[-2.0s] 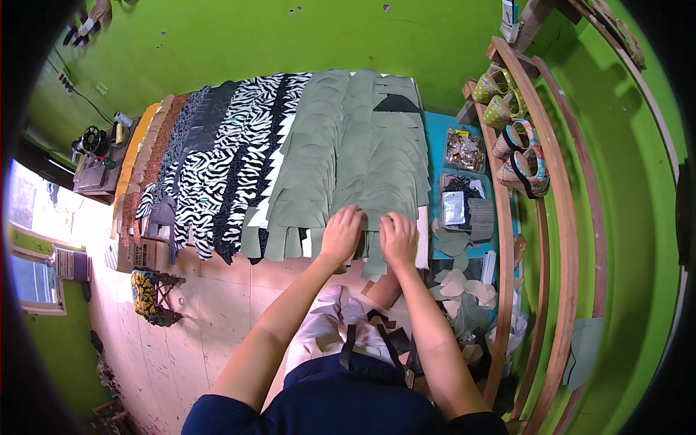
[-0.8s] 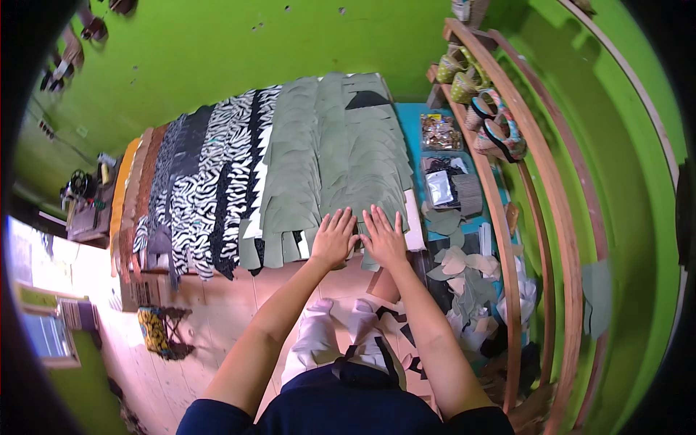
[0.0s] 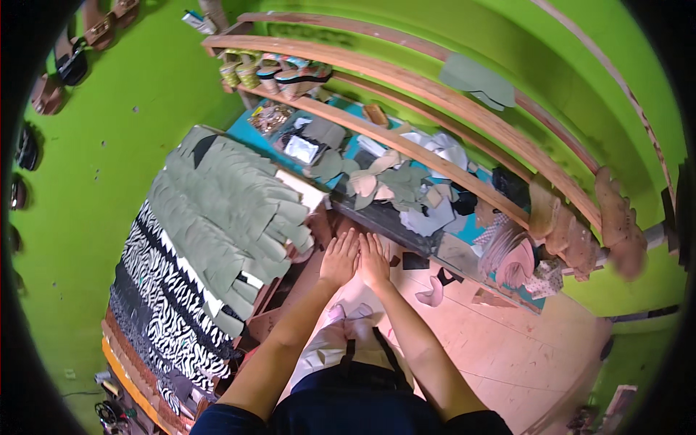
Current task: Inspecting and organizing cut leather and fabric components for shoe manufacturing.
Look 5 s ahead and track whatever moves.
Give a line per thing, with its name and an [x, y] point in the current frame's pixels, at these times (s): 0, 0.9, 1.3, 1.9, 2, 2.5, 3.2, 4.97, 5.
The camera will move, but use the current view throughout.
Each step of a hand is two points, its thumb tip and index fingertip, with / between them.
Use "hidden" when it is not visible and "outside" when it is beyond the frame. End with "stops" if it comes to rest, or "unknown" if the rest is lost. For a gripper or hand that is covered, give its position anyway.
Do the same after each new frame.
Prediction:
green U-shaped leather piece: hidden [433, 191] [413, 182] [363, 197] [348, 195] [270, 222] [258, 217] [271, 214] [271, 214]
left hand: [358, 255]/[357, 237] [409, 205]/[410, 188] [405, 198]/[408, 186] [352, 194]/[355, 201] [333, 195]/[338, 202] [263, 233]/[267, 234] [257, 235]/[252, 234] [287, 231]/[271, 218] [291, 232]/[276, 219]
right hand: [359, 254]/[362, 234] [436, 202]/[434, 192] [415, 186]/[412, 184] [381, 200]/[377, 203] [368, 197]/[363, 199] [284, 205]/[284, 199] [274, 198]/[269, 196] [287, 223]/[275, 205] [290, 225]/[278, 206]

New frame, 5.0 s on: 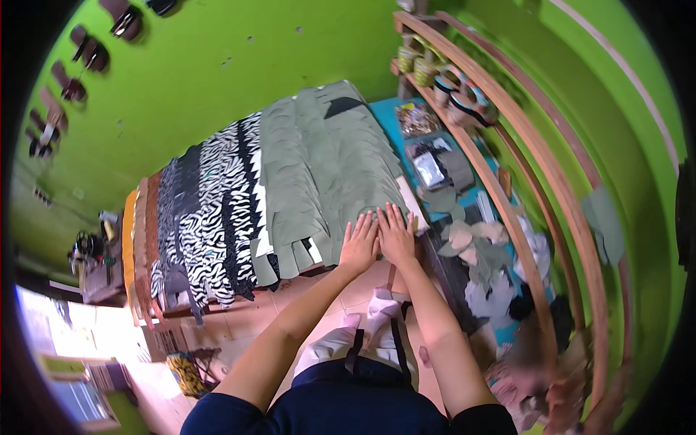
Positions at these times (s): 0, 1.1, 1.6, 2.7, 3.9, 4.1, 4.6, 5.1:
green U-shaped leather piece: hidden [466, 249] [461, 238] [377, 213] [367, 207] stops
left hand: [377, 236]/[372, 215] [444, 257]/[452, 240] [448, 255]/[456, 236] [364, 220]/[354, 223] [362, 215]/[356, 196] [361, 206]/[354, 186] [355, 207]/[348, 188] [383, 233]/[391, 208]
right hand: [380, 229]/[382, 207] [460, 252]/[465, 250] [460, 245]/[460, 245] [389, 210]/[390, 203] [376, 205]/[376, 194] [376, 199]/[380, 179] [376, 199]/[380, 180] [409, 230]/[424, 214]

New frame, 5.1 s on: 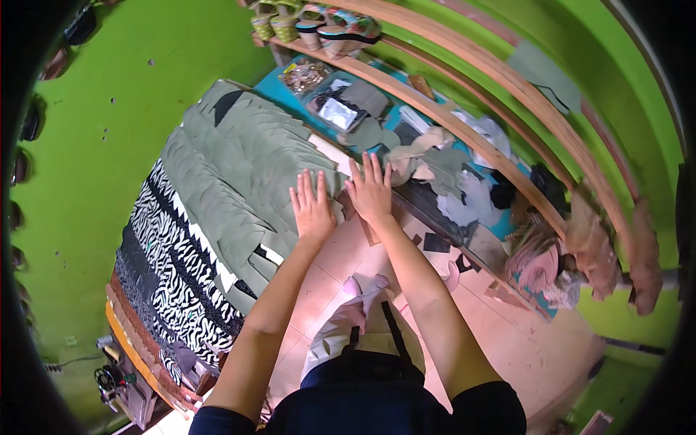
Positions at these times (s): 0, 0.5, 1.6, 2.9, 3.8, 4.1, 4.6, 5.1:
light gray U-shaped fabric piece: hidden hidden [447, 208] [466, 205] [463, 199] [467, 196] [460, 197] [456, 182]
light gray fabric piece: hidden hidden hidden [473, 203] [470, 196] [478, 198] [490, 203] [488, 191]
left hand: [325, 200]/[317, 172] [407, 242]/[414, 219] [439, 236]/[439, 214] [466, 198]/[463, 192] [464, 183]/[468, 192] [468, 192]/[469, 198] [458, 176]/[460, 172] [465, 181]/[464, 186]
right hand: [348, 182]/[354, 160] [421, 234]/[431, 221] [468, 207]/[483, 214] [475, 207]/[485, 202] [458, 202]/[469, 196] [463, 200]/[464, 198] [497, 208]/[490, 203] [468, 208]/[479, 190]

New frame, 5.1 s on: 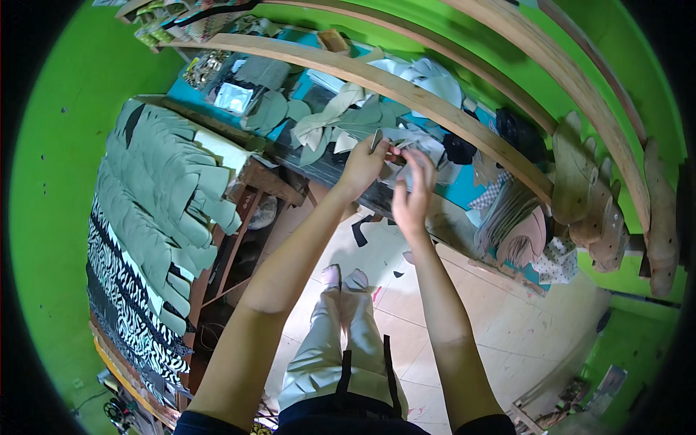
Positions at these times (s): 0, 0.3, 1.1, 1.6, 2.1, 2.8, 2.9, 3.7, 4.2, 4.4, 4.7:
light gray U-shaped fabric piece: [380, 145] [333, 162] [194, 179] [184, 186] stops
green U-shaped leather piece: hidden hidden hidden hidden hidden [369, 117] [374, 112] [219, 191] [180, 197] [181, 194] [178, 199]
left hand: [392, 141]/[395, 148] [332, 149]/[344, 156] [186, 206]/[195, 210] [204, 208]/[186, 195] [265, 184]/[253, 165] [353, 145]/[353, 129] [355, 145]/[353, 129] [224, 187]/[231, 189] [190, 206]/[194, 211] [190, 206]/[193, 210] [191, 207]/[182, 205]
right hand: [402, 176]/[413, 150] [360, 169]/[364, 147] [210, 160]/[214, 156] [209, 188]/[196, 173] [267, 176]/[255, 160] [372, 114]/[390, 105] [370, 115]/[388, 111] [248, 189]/[227, 177] [199, 177]/[192, 170] [197, 177]/[191, 171] [199, 180]/[186, 172]

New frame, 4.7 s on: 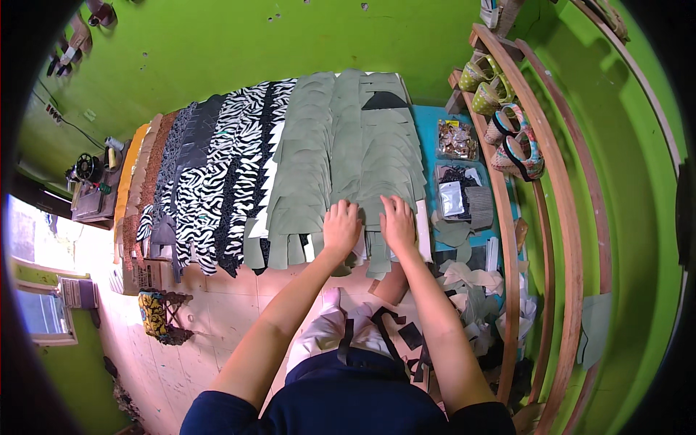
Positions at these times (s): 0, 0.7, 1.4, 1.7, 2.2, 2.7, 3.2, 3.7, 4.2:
green U-shaped leather piece: [371, 221] [383, 232] stops
light gray U-shaped fabric piece: hidden hidden hidden [461, 333] [466, 333] [463, 334] [434, 311] [451, 300] [453, 306]
green curved leather piece: hidden hidden hidden hidden hidden hidden hidden [461, 310] [469, 329]
beige leather strip: hidden hidden hidden hidden [462, 270] [462, 270] [462, 270] [472, 272] [461, 305]
left hand: [362, 222]/[356, 209] [366, 242]/[364, 218] [392, 319]/[397, 313] [411, 326]/[413, 318] [447, 332]/[444, 325] [478, 323]/[470, 332] [439, 303]/[440, 300] [458, 283]/[461, 280] [457, 302]/[460, 298]
right hand: [385, 216]/[386, 200] [374, 243]/[384, 219] [403, 341]/[408, 338] [407, 364]/[413, 361] [456, 339]/[461, 345] [457, 339]/[461, 340] [460, 331]/[463, 331] [463, 314]/[468, 311] [472, 336]/[475, 330]

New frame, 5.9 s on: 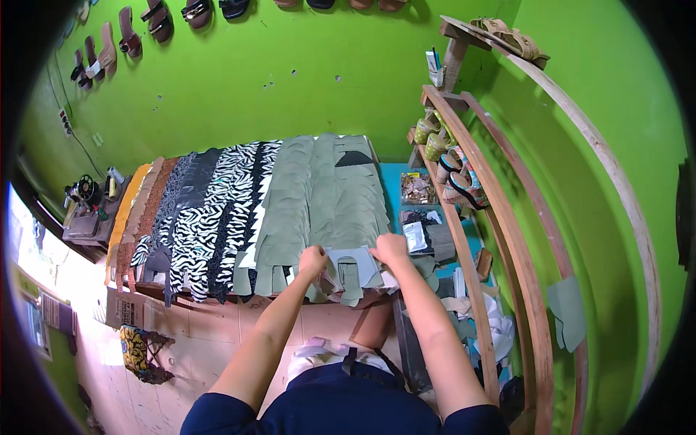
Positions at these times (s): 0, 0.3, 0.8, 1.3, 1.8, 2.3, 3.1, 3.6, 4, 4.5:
light gray U-shaped fabric piece: [349, 256] [361, 260] [368, 270] stops
green curved leather piece: [389, 278] [362, 226] [349, 243] [343, 251] stops
left hand: [326, 255]/[323, 254] [337, 235]/[334, 235] [334, 235]/[336, 236] [329, 236]/[332, 239] [335, 254]/[328, 247] [332, 255]/[332, 253] [334, 258]/[329, 256] [333, 260]/[329, 252] [339, 278]/[339, 256] [339, 278]/[340, 255]
right hand: [374, 253]/[381, 249] [371, 226]/[367, 223] [360, 238]/[358, 238] [348, 249]/[349, 249] [357, 252]/[357, 247] [360, 253]/[360, 246] [359, 254]/[359, 248] [360, 257]/[361, 245] [346, 279]/[348, 255] [359, 279]/[368, 262]

